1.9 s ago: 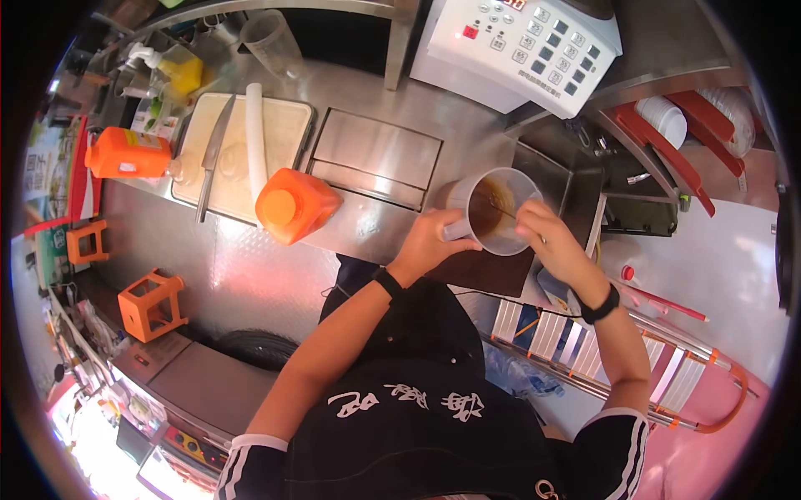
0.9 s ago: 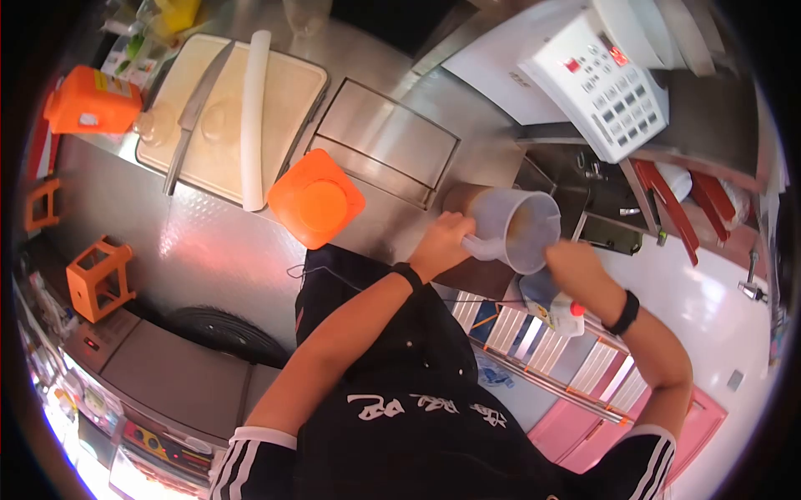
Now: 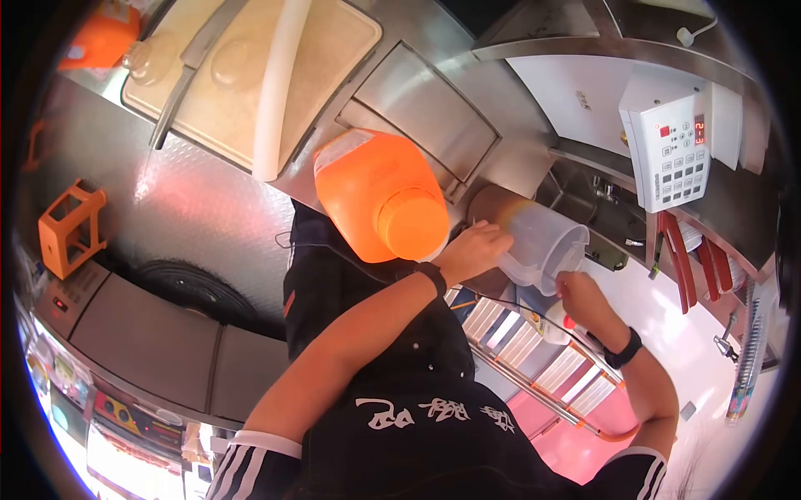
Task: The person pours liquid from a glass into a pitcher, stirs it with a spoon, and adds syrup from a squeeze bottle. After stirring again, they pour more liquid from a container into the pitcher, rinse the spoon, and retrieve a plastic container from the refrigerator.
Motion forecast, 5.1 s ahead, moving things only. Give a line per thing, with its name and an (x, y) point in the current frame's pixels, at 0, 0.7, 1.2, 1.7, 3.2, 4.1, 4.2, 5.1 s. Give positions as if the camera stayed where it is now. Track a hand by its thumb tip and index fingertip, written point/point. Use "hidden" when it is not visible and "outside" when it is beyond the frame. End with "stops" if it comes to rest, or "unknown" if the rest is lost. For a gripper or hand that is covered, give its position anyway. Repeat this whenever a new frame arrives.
clear plastic measuring pitcher: (531, 237) (548, 250) (551, 256) (555, 259) (550, 254) (558, 252) stops
long metal spoon: hidden (581, 268) (556, 276) (582, 283) hidden hidden hidden hidden
left hand: (502, 254)/(501, 248) (497, 252)/(496, 249) (487, 243)/(487, 239) (497, 249)/(493, 242) (503, 261)/(500, 240) (508, 257)/(498, 241) (507, 257)/(496, 241) (511, 252)/(499, 239)
right hand: (567, 289)/(563, 293) (601, 304)/(606, 299) (589, 304)/(589, 306) (615, 329)/(614, 329) (601, 246)/(599, 247) (568, 290)/(567, 288) (586, 262)/(586, 260) (562, 281)/(561, 275)

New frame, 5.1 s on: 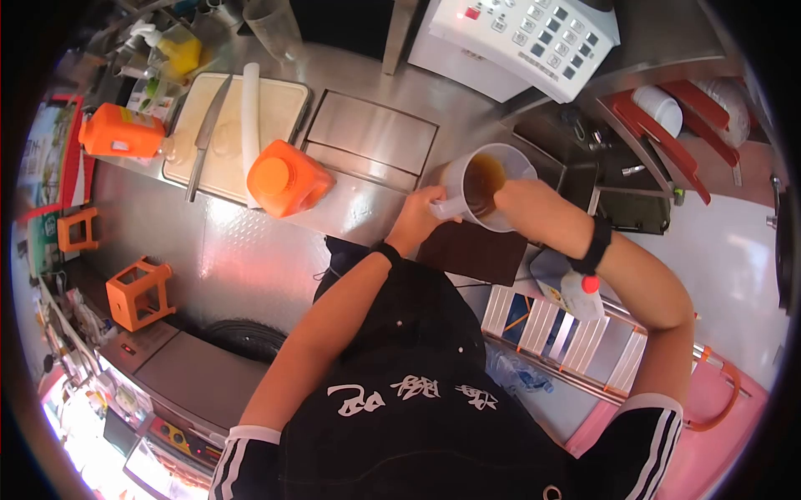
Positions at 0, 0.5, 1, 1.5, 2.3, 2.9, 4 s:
long metal spoon: hidden (522, 189) (520, 214) stops
translucent squeeze bottle: outside outside outside outside (143, 127) (138, 208) (373, 280)
squeeze bottle nozzle cap: hidden outside outside outside (104, 110) (91, 200) (389, 289)
left hand: (461, 214)/(442, 205) (426, 239)/(413, 203) (230, 19)/outside outside (138, 166)/(89, 72) (148, 254)/(101, 146) (395, 318)/(350, 249)
right hand: (514, 220)/(513, 215) (551, 218)/(549, 198) (391, 221)/(398, 180) (328, 192)/(341, 156) unknown

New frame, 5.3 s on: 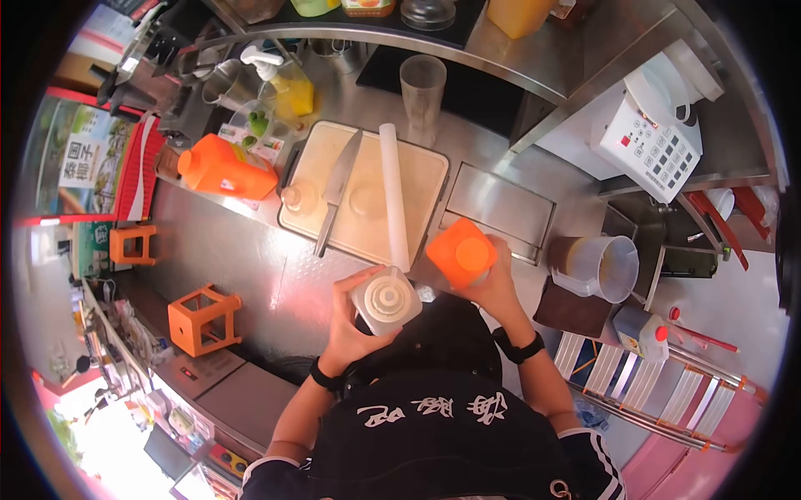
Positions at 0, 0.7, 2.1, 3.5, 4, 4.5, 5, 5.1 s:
clear plastic measuring pitcher: (597, 265) (597, 265) (597, 265) (597, 265) (602, 265) (600, 271) (563, 283) (551, 289)
long metal spoon: hidden hidden hidden (624, 287) (607, 277) (609, 297) (593, 297) (582, 299)
translucent squeeze bottle: (383, 301) (345, 271) (445, 268) (422, 270) (442, 259) (447, 266) stops
squeeze bottle nozzle cap: (389, 297) (355, 271) (483, 262) (429, 179) stops
orange plastic jug: (461, 252) (487, 133) (479, 120) stops
left hand: (400, 328)/(368, 277) (353, 301)/(332, 243) (453, 289)/(439, 243) (431, 300)/(419, 244) (452, 286)/(440, 235) (459, 287)/(444, 245) (445, 308)/(416, 288) (470, 333)/(455, 305)
right hand: (457, 272)/(490, 235) (470, 143)/(497, 129) (475, 267)/(479, 244) (633, 296)/(639, 296) (609, 289)/(597, 285) (628, 302)/(613, 306) (603, 284)/(598, 300) (590, 286)/(587, 303)

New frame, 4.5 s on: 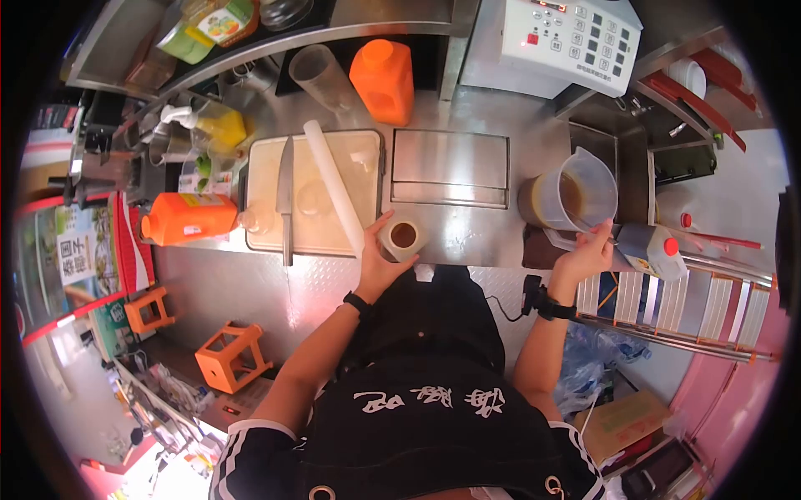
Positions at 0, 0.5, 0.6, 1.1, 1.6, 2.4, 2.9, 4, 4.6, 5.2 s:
clear plastic measuring pitcher: (572, 195) (531, 218) (518, 227) (486, 230) (472, 231) (473, 229) (475, 230) stops
long metal spoon: (588, 221) (561, 227) (545, 233) (471, 250) (434, 257) (428, 259) (426, 261) (418, 270) (411, 275) (414, 276)
left hand: (418, 256)/(388, 218) (412, 281)/(374, 269) (443, 300)/(417, 275) (500, 288)/(456, 234) (489, 290)/(461, 243) (490, 288)/(467, 244) (490, 289)/(470, 245) (490, 297)/(472, 244) (497, 297)/(473, 245) (498, 299)/(478, 250)
right hand: (612, 222)/(596, 231) (569, 209)/(569, 229) (549, 215)/(554, 236) (469, 238)/(490, 252) (426, 240)/(454, 255) (416, 239)/(444, 250) (413, 243)/(442, 251) (403, 257)/(435, 260) (393, 262)/(428, 265) (395, 261)/(431, 266)

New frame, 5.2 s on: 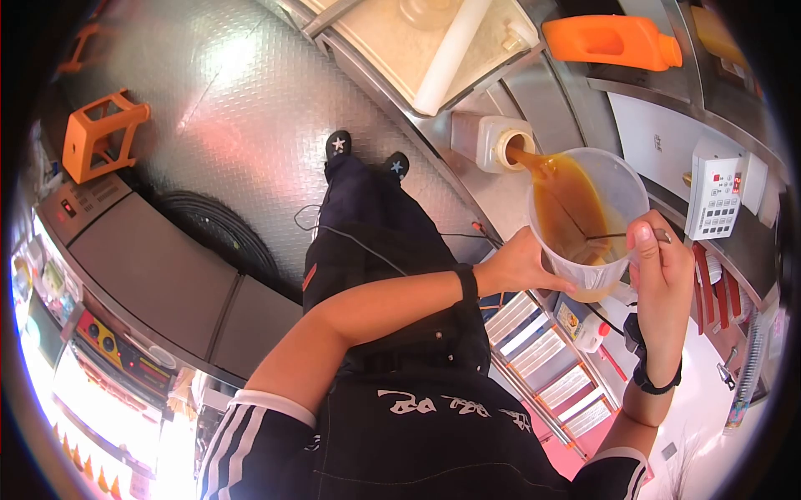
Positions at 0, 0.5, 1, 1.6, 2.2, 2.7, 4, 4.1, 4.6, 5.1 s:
clear plastic measuring pitcher: (587, 219) (584, 218) (580, 216) (571, 207) (561, 205) (566, 206) (625, 226) stops
long metal spoon: (611, 236) (606, 234) (601, 230) (591, 223) (591, 217) (598, 218) (650, 267) stops
squeeze bottle nozzle cap: (518, 36) (518, 36) (518, 36) (518, 36) (518, 36) (518, 36) (518, 36) (518, 36) (523, 38) (556, 195)
left hand: (570, 292)/(578, 233) (568, 290)/(576, 229) (565, 288)/(571, 226) (549, 271)/(540, 182) (536, 251)/(527, 167) (498, 234)/(496, 179) (481, 131)/(482, 121) (504, 89)/(500, 72) (544, 53)/(532, 5) (551, 196)/(612, 127)
right hand: (641, 219)/(633, 245) (637, 217)/(630, 244) (630, 213)/(626, 238) (624, 218)/(611, 243) (614, 225)/(599, 237) (612, 226)/(600, 232) (638, 273)/(632, 263) (640, 273)/(636, 267) (610, 287)/(614, 308) (572, 208)/(586, 191)

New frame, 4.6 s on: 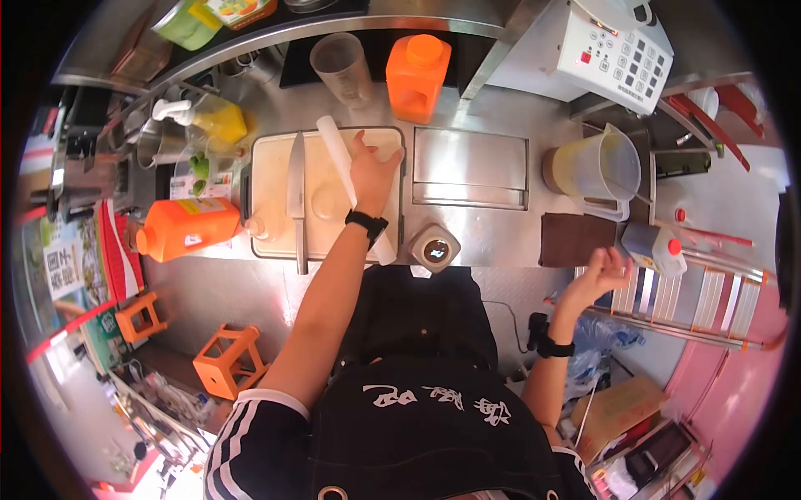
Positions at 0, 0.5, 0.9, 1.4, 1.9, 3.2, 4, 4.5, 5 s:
translucent squeeze bottle: (434, 247) (433, 248) (445, 243) (448, 243) (446, 241) (446, 242) (446, 241) (444, 243) (429, 218)
squeeze bottle nozzle cap: (387, 152) (466, 264) (441, 250) (441, 248) (438, 251) (446, 253) (445, 249) (447, 254) (436, 216)
left hand: (401, 154)/(362, 134) (434, 296)/(431, 214) (428, 268)/(440, 213) (434, 268)/(437, 222) (436, 267)/(437, 223) (441, 267)/(438, 226) (441, 266)/(439, 227) (444, 265)/(438, 226) (458, 257)/(423, 193)
right hand: (601, 251)/(627, 256) (456, 285)/(476, 248) (444, 270)/(442, 246) (437, 274)/(452, 234) (420, 267)/(451, 249) (445, 276)/(461, 253) (429, 264)/(456, 249) (437, 273)/(452, 248) (486, 265)/(515, 222)

